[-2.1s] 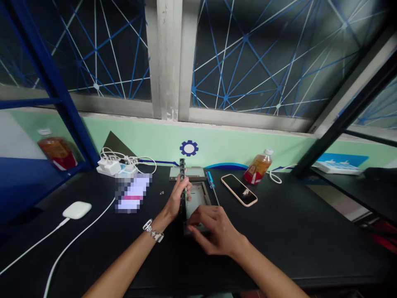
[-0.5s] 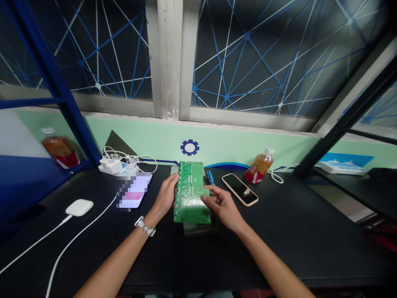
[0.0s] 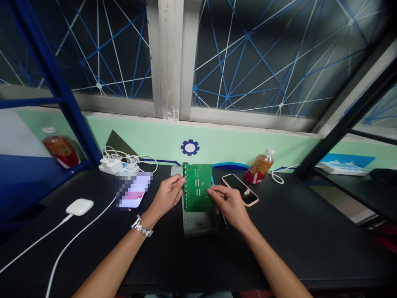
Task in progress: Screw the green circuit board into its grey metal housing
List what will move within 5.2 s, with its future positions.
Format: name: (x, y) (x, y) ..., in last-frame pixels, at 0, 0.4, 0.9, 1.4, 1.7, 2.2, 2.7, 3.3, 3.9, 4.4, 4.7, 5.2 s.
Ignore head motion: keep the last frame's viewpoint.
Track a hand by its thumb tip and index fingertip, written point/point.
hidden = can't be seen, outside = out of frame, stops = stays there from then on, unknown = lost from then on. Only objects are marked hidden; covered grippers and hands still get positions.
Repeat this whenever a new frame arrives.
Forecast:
green circuit board: (198, 188) (200, 192) (194, 194) (197, 190) (195, 188) (195, 179) (193, 191) (195, 189) (202, 196) (197, 194) (196, 193) (197, 202)
left hand: (185, 180)/(183, 188) (183, 181)/(186, 179) (190, 186)/(190, 180) (192, 186)/(194, 180) (189, 182)/(190, 188) (177, 178)/(181, 184) (188, 189)/(188, 181) (192, 191)/(195, 182) (192, 197)/(199, 180) (193, 192)/(197, 181) (197, 206)/(198, 184) (191, 209)/(184, 165)
right hand: (210, 191)/(206, 192) (212, 189)/(211, 190) (205, 196)/(209, 189) (194, 205)/(202, 194) (195, 207)/(198, 196) (208, 191)/(204, 186) (206, 203)/(207, 174) (194, 211)/(199, 179) (197, 202)/(193, 189) (196, 199)/(195, 191) (199, 192)/(198, 184) (204, 190)/(196, 184)

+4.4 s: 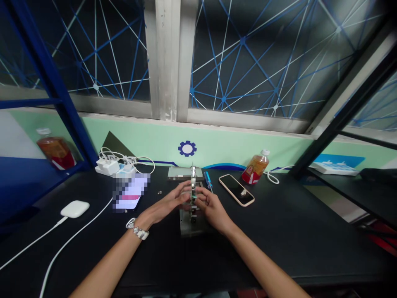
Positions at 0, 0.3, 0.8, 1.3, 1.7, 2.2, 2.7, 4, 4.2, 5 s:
green circuit board: (194, 195) (193, 193) (194, 202) (189, 194) (187, 184) (185, 197) (189, 194) (185, 193) (186, 192) (192, 195)
left hand: (189, 193)/(193, 181) (194, 206)/(195, 184) (188, 209)/(181, 166) (182, 192)/(176, 160) (178, 188)/(174, 189) (169, 197)/(177, 190) (178, 184)/(183, 186) (186, 198)/(195, 187) (185, 196)/(195, 188) (179, 195)/(187, 185)
right hand: (193, 199)/(192, 191) (196, 192)/(195, 184) (200, 191)/(193, 184) (191, 208)/(198, 204) (201, 196)/(199, 195) (202, 196)/(199, 182) (202, 197)/(205, 173) (196, 222)/(200, 177) (200, 217)/(203, 176) (199, 199)/(197, 197)

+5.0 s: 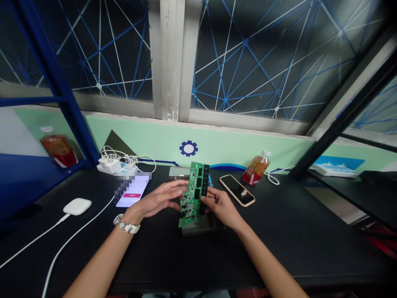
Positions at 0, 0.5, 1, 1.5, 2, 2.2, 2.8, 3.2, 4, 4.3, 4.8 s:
green circuit board: (194, 194) (201, 204) (189, 198) (194, 194) (196, 184) (196, 184) (191, 206) (191, 209) stops
left hand: (182, 194)/(190, 184) (193, 199)/(201, 187) (184, 186)/(183, 183) (182, 185)/(186, 182) (183, 185)/(182, 193) (181, 187)/(184, 190) (186, 198)/(184, 189) (188, 202)/(185, 188) (189, 206)/(188, 192) (190, 206)/(185, 203) (179, 194)/(179, 198)
right hand: (201, 198)/(199, 196) (195, 204)/(195, 205) (200, 197)/(201, 190) (213, 191)/(205, 179) (215, 187)/(208, 191) (216, 184)/(205, 190) (202, 205)/(197, 194) (203, 207)/(199, 196) (204, 209)/(200, 197) (206, 209)/(201, 202) (205, 205)/(207, 194)

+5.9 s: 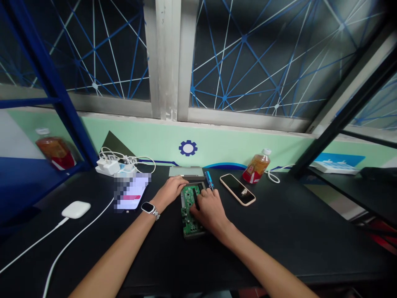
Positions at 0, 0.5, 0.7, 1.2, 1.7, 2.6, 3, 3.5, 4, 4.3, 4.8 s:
blue-handled screwdriver: (212, 187) (212, 187) (212, 187) (212, 187) (212, 187) (212, 187) (212, 187) (212, 189) (210, 151) stops
left hand: (186, 184)/(191, 185) (185, 185)/(190, 185) (182, 183)/(187, 181) (161, 192)/(163, 190) (160, 191)/(162, 193) (179, 185)/(179, 187) (186, 184)/(186, 187) (186, 181)/(185, 184) (179, 176)/(179, 176) stops
right hand: (195, 203)/(199, 204) (197, 203)/(202, 207) (202, 203)/(206, 199) (209, 209)/(210, 204) (206, 210)/(208, 200) (206, 215)/(203, 201) (198, 216)/(196, 198) (212, 196)/(216, 197) (201, 158)/(203, 161) stops

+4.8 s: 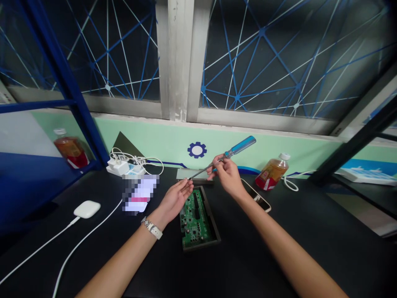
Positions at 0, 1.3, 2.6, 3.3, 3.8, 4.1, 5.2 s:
blue-handled screwdriver: (225, 156) (207, 164) (202, 162) stops
left hand: (187, 181)/(188, 181) (196, 187)/(196, 186) (205, 185)/(204, 180) (203, 184)/(206, 185) (206, 186)/(205, 179) (205, 184)/(201, 183) (203, 184)/(202, 183)
right hand: (215, 160)/(213, 162) (202, 172)/(205, 179) (201, 173)/(200, 173) (199, 174)/(196, 170) (201, 174)/(201, 175) (198, 173)/(204, 174) (198, 171)/(204, 173)

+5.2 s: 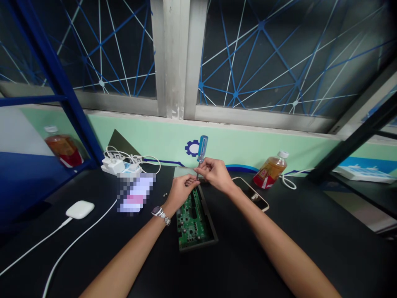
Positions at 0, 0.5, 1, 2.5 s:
left hand: (201, 182)/(199, 182) (200, 181)/(203, 181) (200, 182)/(202, 181) (170, 187)/(171, 188)
right hand: (195, 170)/(201, 172) (199, 163)/(197, 163) (196, 160)/(207, 162) (201, 162)/(201, 166)

